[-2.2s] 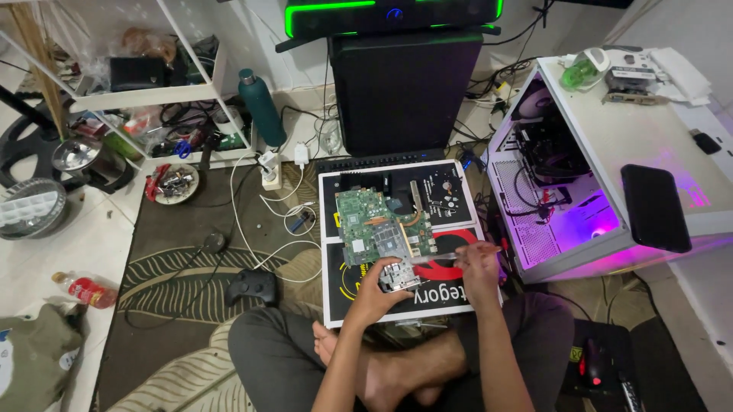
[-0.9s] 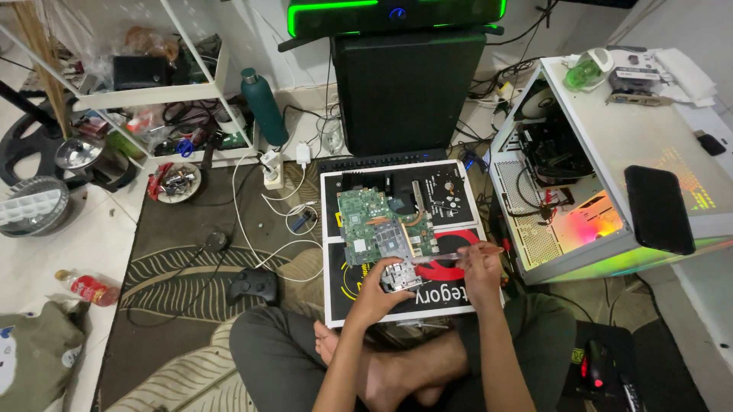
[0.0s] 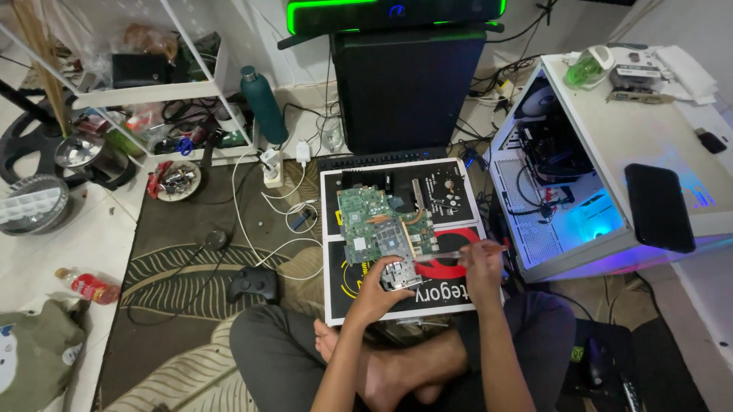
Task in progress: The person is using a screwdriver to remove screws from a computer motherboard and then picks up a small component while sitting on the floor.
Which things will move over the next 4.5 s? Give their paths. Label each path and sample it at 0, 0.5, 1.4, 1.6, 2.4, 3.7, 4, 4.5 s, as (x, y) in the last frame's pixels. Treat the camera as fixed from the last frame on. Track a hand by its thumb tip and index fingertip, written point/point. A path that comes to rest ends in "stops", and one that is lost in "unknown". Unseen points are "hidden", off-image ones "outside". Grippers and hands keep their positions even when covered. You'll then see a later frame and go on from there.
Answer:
small red-handled brush: (460, 254) (455, 256) (454, 259) (455, 257) (447, 263) (456, 256) (456, 257) (445, 265)
right hand: (470, 245)/(471, 251) (467, 248)/(468, 249) (458, 252)/(463, 254) (466, 249)/(469, 250) (457, 252)/(457, 252) (469, 246)/(471, 245) (467, 249)/(470, 247) (455, 254)/(456, 254)

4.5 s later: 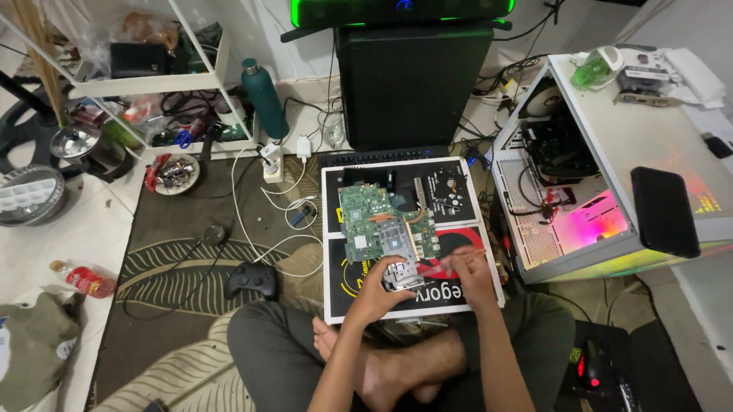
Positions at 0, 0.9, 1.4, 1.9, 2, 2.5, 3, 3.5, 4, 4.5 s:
small red-handled brush: (447, 264) (446, 264) (461, 253) (449, 262) (461, 254) (447, 262) (453, 259) (461, 253) (452, 259) (447, 264)
right hand: (457, 254)/(458, 254) (458, 253)/(461, 251) (470, 246)/(472, 243) (459, 254)/(463, 252) (470, 247)/(475, 246) (457, 252)/(461, 249) (456, 255)/(460, 252) (471, 246)/(475, 245) (464, 250)/(468, 249) (459, 253)/(464, 252)

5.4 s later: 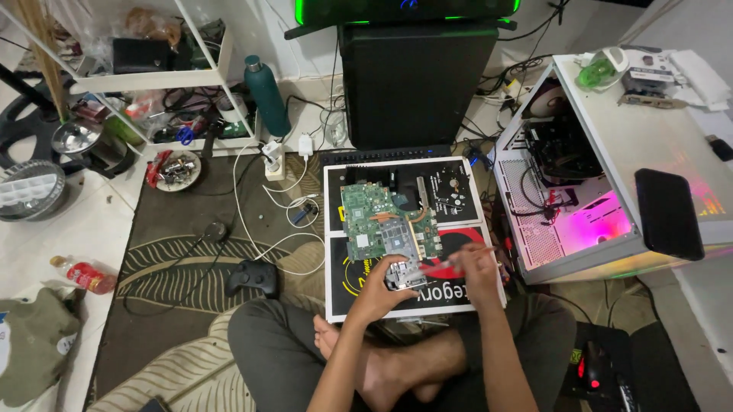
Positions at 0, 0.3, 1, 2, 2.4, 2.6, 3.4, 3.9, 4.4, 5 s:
right hand: (465, 251)/(465, 252) (461, 254)/(463, 252) (475, 246)/(478, 242) (466, 251)/(471, 247) (458, 254)/(460, 251) (476, 244)/(476, 245) (460, 255)/(463, 251) (474, 246)/(478, 243) (463, 252)/(465, 249) (475, 245)/(478, 242)

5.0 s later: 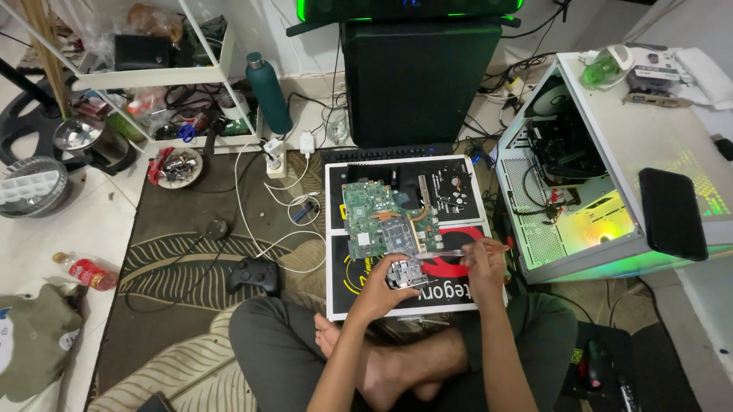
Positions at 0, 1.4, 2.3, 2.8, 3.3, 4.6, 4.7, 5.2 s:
small red-handled brush: (464, 252) (456, 259) (455, 259) (452, 261) (464, 253) (456, 258) (462, 253) (451, 262)
right hand: (475, 244)/(478, 241) (468, 248)/(469, 245) (466, 249)/(471, 245) (465, 251)/(468, 248) (477, 244)/(479, 242) (468, 249)/(470, 245) (475, 245)/(478, 241) (462, 253)/(464, 247)

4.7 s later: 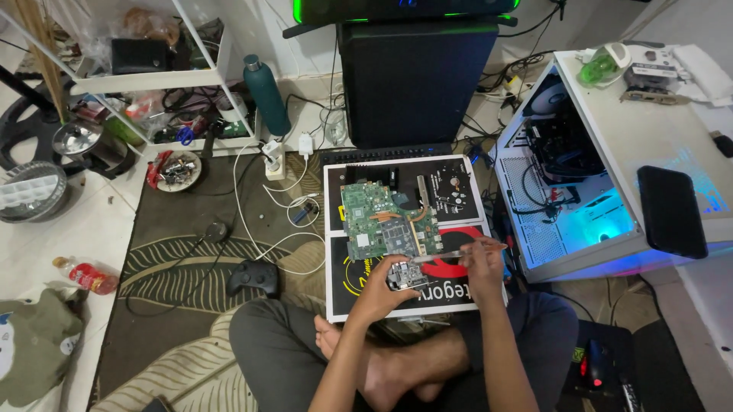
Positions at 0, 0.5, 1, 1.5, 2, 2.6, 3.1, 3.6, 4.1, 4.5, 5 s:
right hand: (475, 245)/(477, 240) (461, 252)/(464, 246) (470, 246)/(473, 241) (467, 246)/(471, 241) (465, 250)/(468, 246) (463, 249)/(466, 249) (468, 247)/(474, 248) (476, 244)/(477, 244) (465, 251)/(465, 251) (468, 249)/(469, 245) (477, 244)/(481, 242)

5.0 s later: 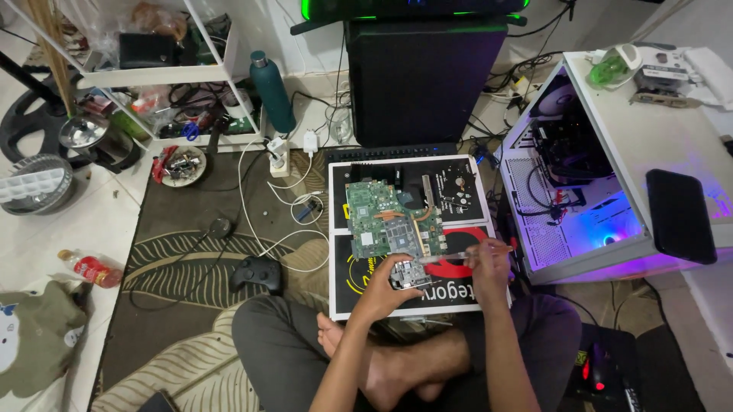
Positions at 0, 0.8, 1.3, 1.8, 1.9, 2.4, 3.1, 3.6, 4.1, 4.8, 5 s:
small red-handled brush: (467, 254) (458, 262) (469, 254) (458, 260) (465, 255) (462, 258) (465, 258) (461, 259) (459, 260) (454, 264) (470, 254)
right hand: (481, 245)/(484, 243) (470, 250)/(471, 247) (485, 243)/(487, 242) (471, 248)/(474, 247) (482, 244)/(484, 243) (475, 248)/(476, 246) (479, 247)/(481, 246) (478, 247)/(479, 245) (470, 251)/(472, 247) (465, 252)/(468, 250) (480, 245)/(483, 243)

